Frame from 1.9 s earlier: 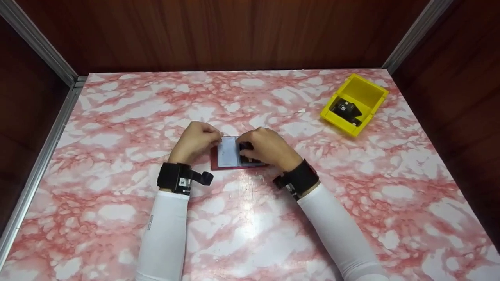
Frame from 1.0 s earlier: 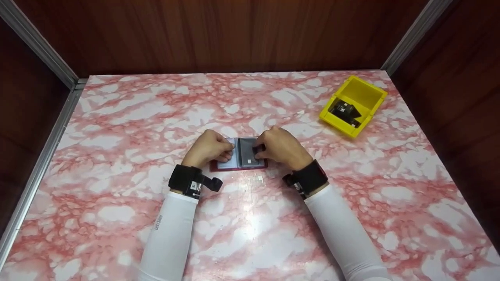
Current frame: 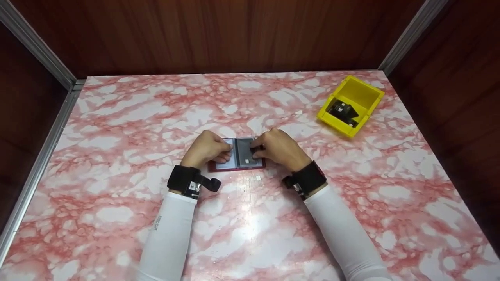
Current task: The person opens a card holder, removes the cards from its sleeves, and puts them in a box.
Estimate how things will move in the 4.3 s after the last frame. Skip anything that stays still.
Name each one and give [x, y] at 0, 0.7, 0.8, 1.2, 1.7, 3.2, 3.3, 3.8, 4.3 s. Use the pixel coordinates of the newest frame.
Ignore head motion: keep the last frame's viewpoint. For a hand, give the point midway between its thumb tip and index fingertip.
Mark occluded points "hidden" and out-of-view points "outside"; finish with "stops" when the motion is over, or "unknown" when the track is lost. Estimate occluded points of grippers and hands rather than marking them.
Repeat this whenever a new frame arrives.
black chip card: [246, 152] [244, 152] [244, 152] [242, 152] [242, 151] [236, 151] stops

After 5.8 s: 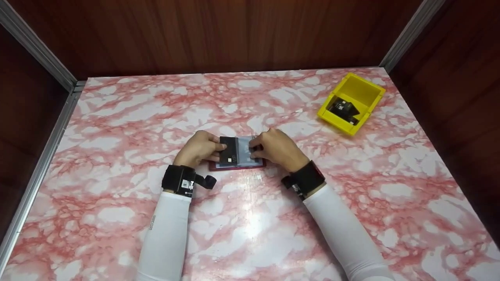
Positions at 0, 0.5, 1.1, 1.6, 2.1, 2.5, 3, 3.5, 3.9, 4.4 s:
black chip card: [229, 150] [227, 149] [227, 147] [234, 145] [237, 143] [241, 140] [242, 140] [251, 131] [304, 93] [356, 95]
left hand: [228, 144] [227, 143] [227, 140] [234, 138] [237, 137] [240, 133] [241, 134] [241, 135] [238, 138] [239, 141]
right hand: [254, 151] [253, 151] [253, 150] [256, 149] [257, 139] [253, 141] [254, 140] [264, 131] [313, 98] [362, 96]

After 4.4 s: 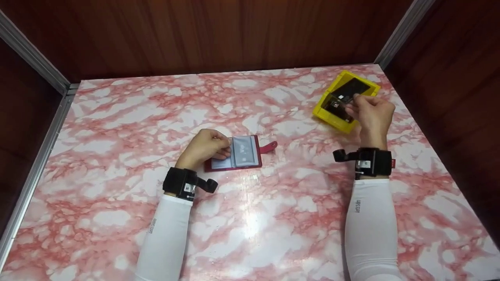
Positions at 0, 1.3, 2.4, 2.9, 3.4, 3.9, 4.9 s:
black chip card: [350, 92] [345, 105] [342, 109] stops
left hand: [234, 141] [234, 141] [228, 142] [226, 143] [226, 144] [225, 141] [224, 138]
right hand: [356, 93] [353, 103] [266, 137] [254, 151] [248, 151] [234, 139] [249, 143]

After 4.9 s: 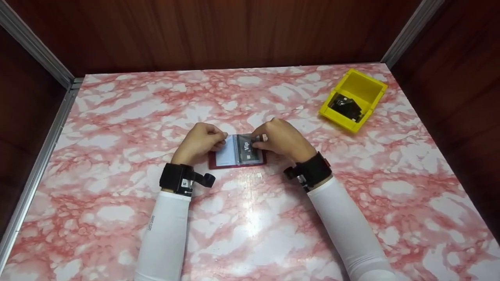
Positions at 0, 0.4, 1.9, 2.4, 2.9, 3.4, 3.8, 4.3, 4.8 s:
black VIP card: [248, 148] [247, 147] [246, 148] [243, 148] [242, 148] [240, 148] [238, 148] stops
left hand: [229, 135] [238, 142] stops

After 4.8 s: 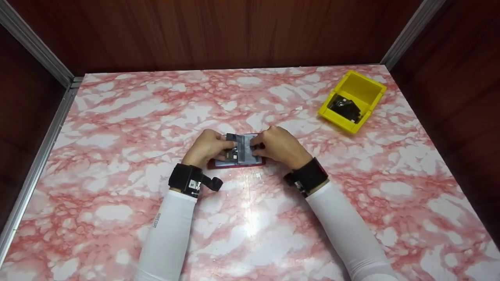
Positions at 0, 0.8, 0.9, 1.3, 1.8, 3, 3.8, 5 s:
black VIP card: [235, 148] [230, 148] [228, 147] [227, 147] [225, 146] [237, 140] [244, 137] [356, 99]
left hand: [236, 143] [230, 142] [229, 142] [228, 142] [227, 141] [239, 135] [245, 133] [238, 140]
right hand: [254, 149] [255, 148] [256, 148] [259, 149] [258, 148] [258, 134] [256, 133] [365, 96]

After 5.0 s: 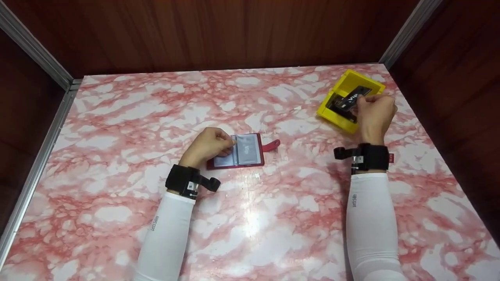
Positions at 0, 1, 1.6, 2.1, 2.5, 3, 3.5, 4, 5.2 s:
black VIP card: [354, 98] [347, 104] [345, 106] stops
left hand: [237, 141] [237, 141] [234, 142] [230, 144] [230, 145] [230, 145] [225, 144] [215, 137] [233, 141]
right hand: [363, 95] [357, 99] [327, 95] [259, 143] [255, 149] [246, 156] [243, 151] [233, 148] [256, 147]

